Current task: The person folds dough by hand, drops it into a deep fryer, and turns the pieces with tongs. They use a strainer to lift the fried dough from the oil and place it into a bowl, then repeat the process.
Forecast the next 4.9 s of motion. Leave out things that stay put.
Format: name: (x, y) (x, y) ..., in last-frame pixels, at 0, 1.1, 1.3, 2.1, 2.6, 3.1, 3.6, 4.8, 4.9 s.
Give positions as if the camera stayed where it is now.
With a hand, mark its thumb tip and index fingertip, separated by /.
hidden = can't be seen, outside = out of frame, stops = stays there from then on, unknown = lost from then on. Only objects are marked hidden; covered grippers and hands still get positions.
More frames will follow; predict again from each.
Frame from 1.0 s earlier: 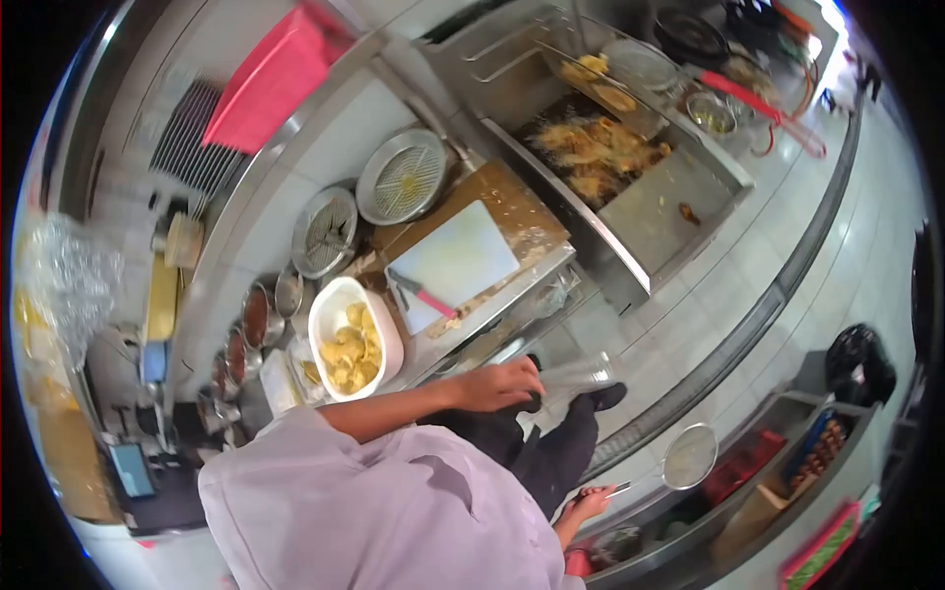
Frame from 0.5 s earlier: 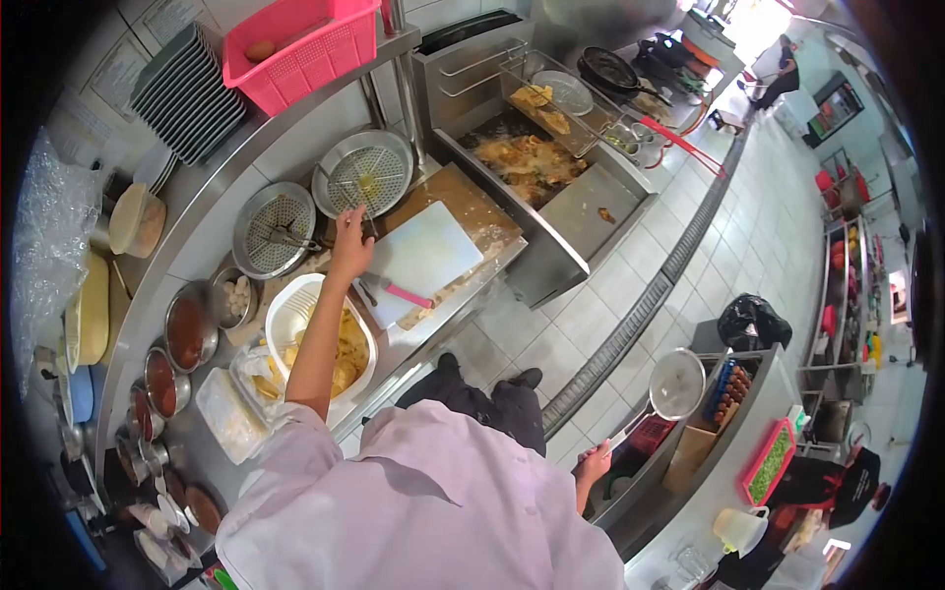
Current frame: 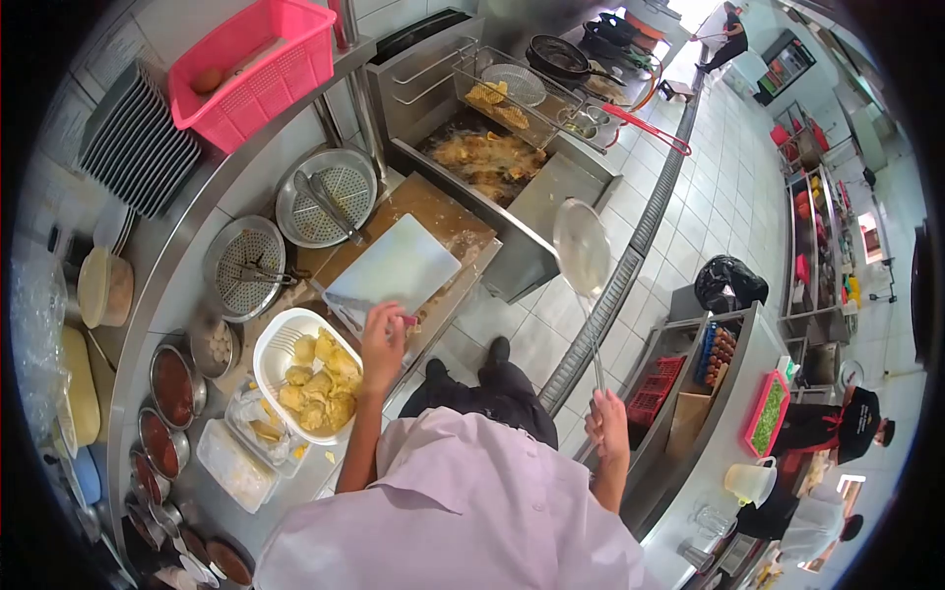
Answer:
long-handled mesh strainer: (583, 257) (500, 166) (504, 168) (509, 168) (520, 179) (514, 183) (506, 183) (298, 229) (274, 246)
metal tongs with slotted tips: (264, 273) (264, 273) (264, 273) (264, 273) (264, 273) (264, 273) (262, 279) (261, 354) (259, 362)
batch of fried dough pieces: (487, 158) (506, 151) (504, 158) (503, 153) (515, 168) (514, 168) (506, 165) (280, 214) (258, 234)
left hand: (403, 319)/(405, 311) (444, 353)/(446, 345) (445, 354)/(446, 345) (445, 349)/(445, 347) (445, 324)/(446, 320) (340, 295)/(332, 288) (280, 283)/(282, 281) (284, 372)/(296, 377) (282, 381)/(296, 386)
right hand: (599, 392)/(600, 404) (545, 209)/(546, 215) (540, 209)/(536, 214) (553, 224)/(553, 236) (576, 246)/(575, 257) (571, 256)/(568, 267) (564, 267)/(562, 275) (422, 261)/(432, 272) (384, 267)/(395, 276)

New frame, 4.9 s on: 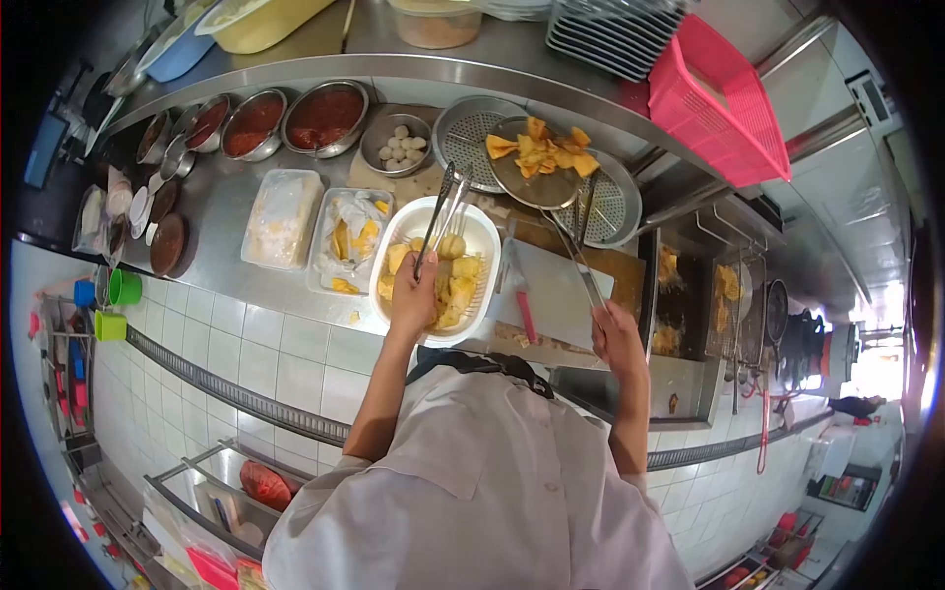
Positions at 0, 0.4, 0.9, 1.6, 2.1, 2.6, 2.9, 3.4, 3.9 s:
long-handled mesh strainer: (537, 173) (486, 150) (497, 143) (458, 131) (456, 150) (643, 204) (592, 199) stops
metal tongs with slotted tips: (440, 221) (385, 246) (360, 252) (353, 262) (369, 249) (472, 243) (528, 258) (641, 301) (676, 367)
batch of fried dough pieces: (543, 152) (491, 122) (508, 125) (505, 141) stops
left hand: (433, 254)/(433, 269) (384, 286)/(391, 297) (361, 291)/(366, 306) (351, 302)/(360, 316) (361, 293)/(367, 311) (439, 283)/(448, 303) (489, 290)/(493, 312) (596, 338)/(591, 346) (565, 274)/(557, 277)
right hand: (597, 308)/(592, 321) (543, 242)/(536, 250) (536, 247)/(528, 256) (529, 249)/(520, 261) (550, 316)/(545, 331) (628, 339)/(628, 344) (595, 311)/(585, 317) (621, 315)/(608, 301) (675, 366)/(659, 358)

